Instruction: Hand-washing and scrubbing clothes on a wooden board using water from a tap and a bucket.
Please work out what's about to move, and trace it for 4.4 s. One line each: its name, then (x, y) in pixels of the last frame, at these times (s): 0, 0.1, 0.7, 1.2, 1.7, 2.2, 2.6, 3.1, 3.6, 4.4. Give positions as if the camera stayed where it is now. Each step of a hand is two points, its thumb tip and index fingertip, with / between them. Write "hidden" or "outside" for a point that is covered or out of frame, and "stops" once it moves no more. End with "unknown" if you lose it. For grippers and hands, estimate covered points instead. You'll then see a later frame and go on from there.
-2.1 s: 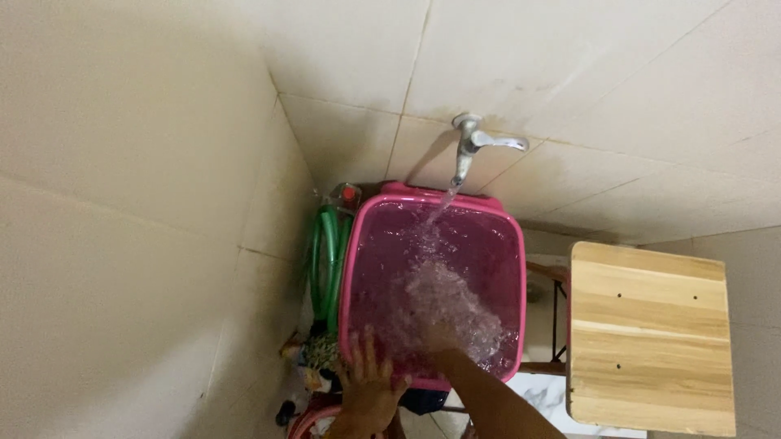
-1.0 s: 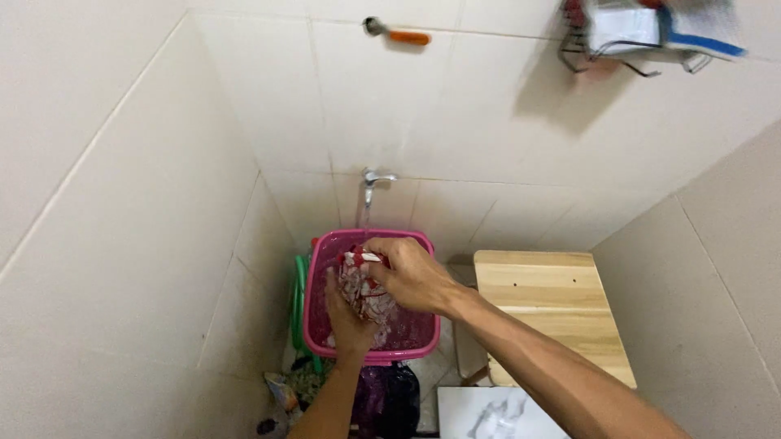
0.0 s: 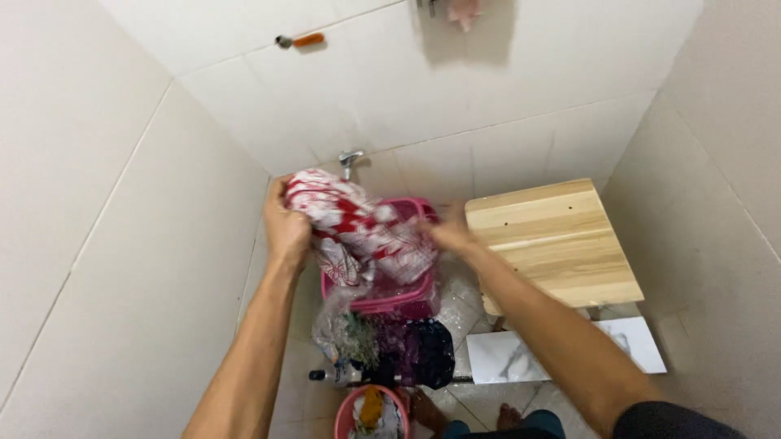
red and white floral garment: (354, 226) (336, 232) (379, 252) (482, 272) (371, 222) (380, 239) (397, 249) (424, 251) (403, 256) (408, 238)
left hand: (309, 205)/(307, 179) (302, 198)/(301, 171) (330, 192)/(344, 192) (382, 275)/(364, 254) (307, 188)/(320, 158) (339, 233)/(339, 189) (368, 245)/(371, 224) (390, 267)/(387, 224) (380, 262)/(404, 232) (383, 240)/(405, 227)
right hand: (414, 216)/(442, 198) (393, 223)/(403, 200) (377, 284)/(374, 253) (459, 246)/(448, 255) (390, 165)/(343, 155) (372, 257)/(378, 254) (418, 235)/(399, 214) (431, 263)/(411, 199) (406, 210)/(395, 192) (385, 207)/(385, 191)

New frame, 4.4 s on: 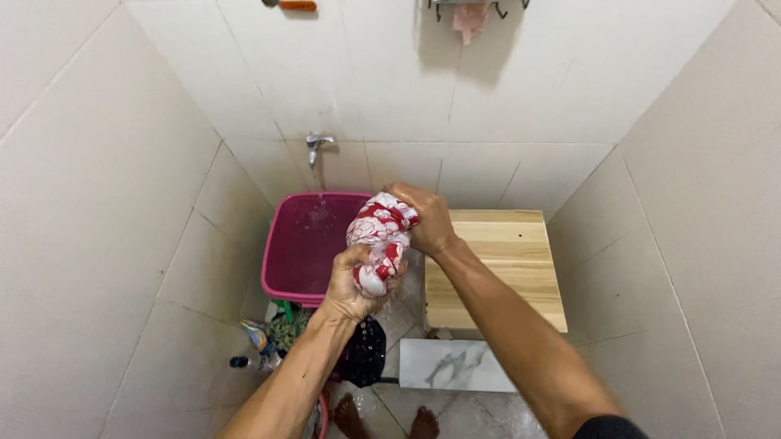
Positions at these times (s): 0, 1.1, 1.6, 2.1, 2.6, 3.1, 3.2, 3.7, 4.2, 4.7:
red and white floral garment: (381, 238) (304, 358) (293, 391) stops
green leaf-print garment: (287, 332) (287, 332) (287, 332) (287, 332) (272, 304) (282, 308) (284, 313) (256, 324) (243, 314) (296, 290)
left hand: (371, 253)/(396, 241) (255, 396)/(228, 388) outside (261, 419)/(245, 401) (316, 382)/(303, 371) (305, 372)/(296, 363) (300, 368)/(293, 361) (256, 339)/(245, 321) (235, 310)/(232, 289) (260, 315)/(236, 295)
right hand: (379, 216)/(383, 199) (280, 367)/(279, 342) (298, 351)/(292, 344) (304, 359)/(296, 348) (296, 321)/(285, 314) (295, 320)/(293, 310) (296, 322)/(296, 308) (264, 324)/(272, 320) (270, 290)/(258, 258) (315, 215)/(315, 197)

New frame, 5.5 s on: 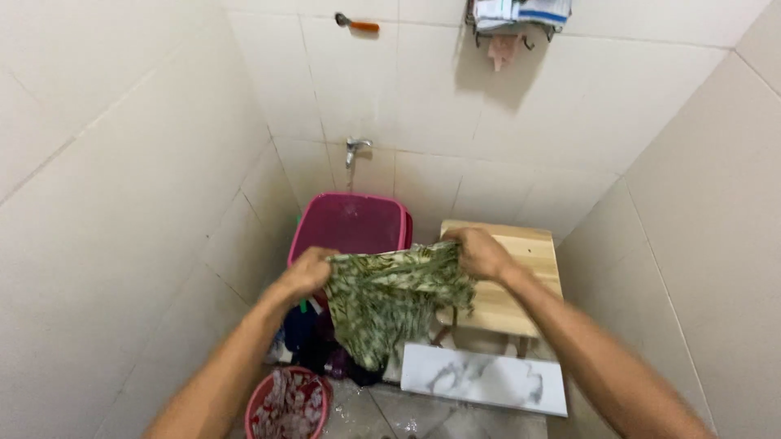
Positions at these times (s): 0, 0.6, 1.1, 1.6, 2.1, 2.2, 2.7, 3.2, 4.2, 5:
green leaf-print garment: (388, 299) (382, 229) (338, 193) (342, 235) (350, 253) (350, 252) (337, 186) (339, 116) (412, 206) (510, 164)
left hand: (330, 263)/(341, 261) (326, 155)/(357, 153) (316, 160)/(334, 163) (346, 254)/(335, 234) (352, 264)/(347, 275) (351, 261)/(348, 273) (341, 192)/(341, 195) (292, 89)/(300, 88) (410, 198)/(417, 183) (430, 233)/(432, 231)
right hand: (468, 230)/(452, 217) (447, 131)/(407, 140) (364, 138)/(354, 143) (358, 260)/(364, 239) (363, 280)/(365, 264) (365, 280)/(364, 271) (357, 206)/(357, 197) (429, 80)/(418, 66) (419, 199)/(415, 189) (586, 109)/(573, 111)

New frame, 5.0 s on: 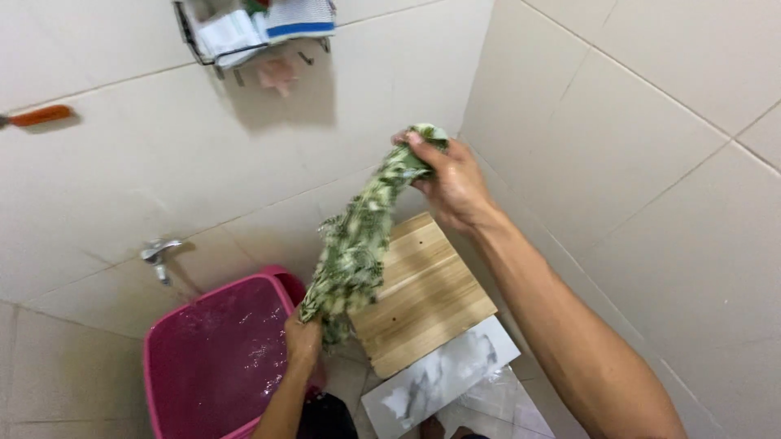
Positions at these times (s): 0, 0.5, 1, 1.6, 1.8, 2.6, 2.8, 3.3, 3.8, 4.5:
green leaf-print garment: (360, 238) (405, 275) (409, 273) (412, 282) (409, 280) (409, 281) (406, 291) (410, 288) (413, 273) (412, 271)
left hand: (320, 319)/(321, 313) (380, 335)/(360, 307) (405, 327)/(389, 305) (411, 315)/(406, 292) (411, 314)/(405, 294) (410, 317)/(404, 295) (409, 322)/(403, 310) (413, 317)/(407, 298) stops
right hand: (412, 140)/(398, 145) (440, 250)/(451, 237) (412, 247)/(428, 229) (412, 252)/(420, 234) (408, 257)/(414, 238) (402, 244)/(410, 246) (387, 309)/(390, 305) (397, 261)/(403, 268) (413, 226)/(417, 235) (414, 232)/(419, 238)

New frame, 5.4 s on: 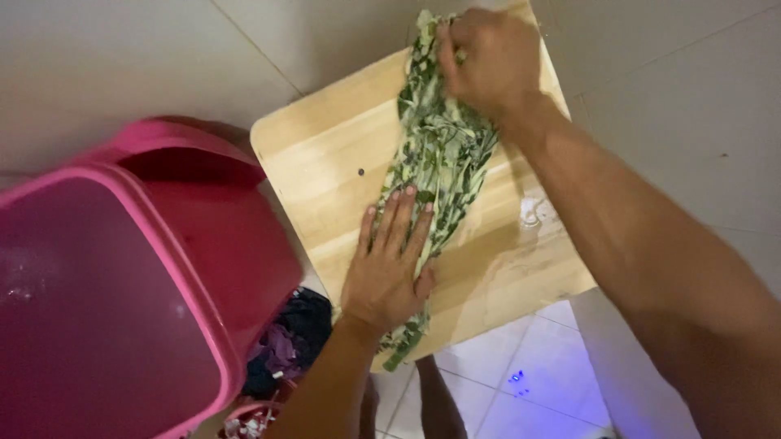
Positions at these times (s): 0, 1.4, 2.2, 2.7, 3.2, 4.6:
green leaf-print garment: (439, 165) (439, 130) (404, 215) (407, 209) (419, 173) (407, 203)
left hand: (430, 260)/(423, 203) (460, 167)/(450, 105) (395, 302)/(369, 281) (404, 278)/(346, 227) (412, 274)/(401, 220) (408, 286)/(394, 233)
right hand: (444, 42)/(452, 58) (360, 327)/(396, 292) (468, 123)/(444, 109) (431, 107)/(434, 55) (425, 68)/(452, 32) (381, 208)/(379, 182)

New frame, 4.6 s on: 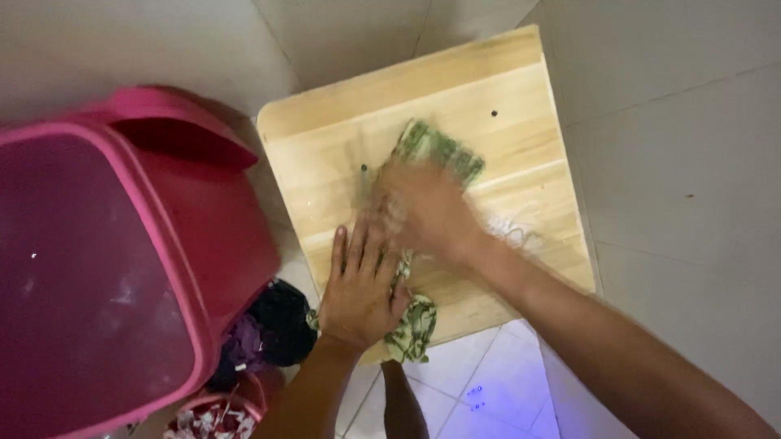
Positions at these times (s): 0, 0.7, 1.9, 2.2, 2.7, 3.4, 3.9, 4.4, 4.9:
green leaf-print garment: (415, 201) (413, 191) (416, 199) (419, 187) (425, 181) (442, 162) (427, 154) (477, 227) (450, 260)
left hand: (406, 288)/(398, 231) (415, 287)/(404, 231) (411, 283)/(405, 227) (414, 283)/(408, 232) (415, 284)/(410, 226) (431, 279)/(414, 219) (387, 298)/(364, 258) (345, 367)/(338, 359) (362, 393)/(358, 382)
right hand: (387, 203)/(389, 176) (381, 230)/(403, 225) (408, 175)/(419, 181) (393, 225)/(402, 220) (443, 69)/(464, 97) (515, 33)/(531, 22) (545, 26)/(564, 17) (651, 131)/(651, 124) (494, 266)/(476, 243)

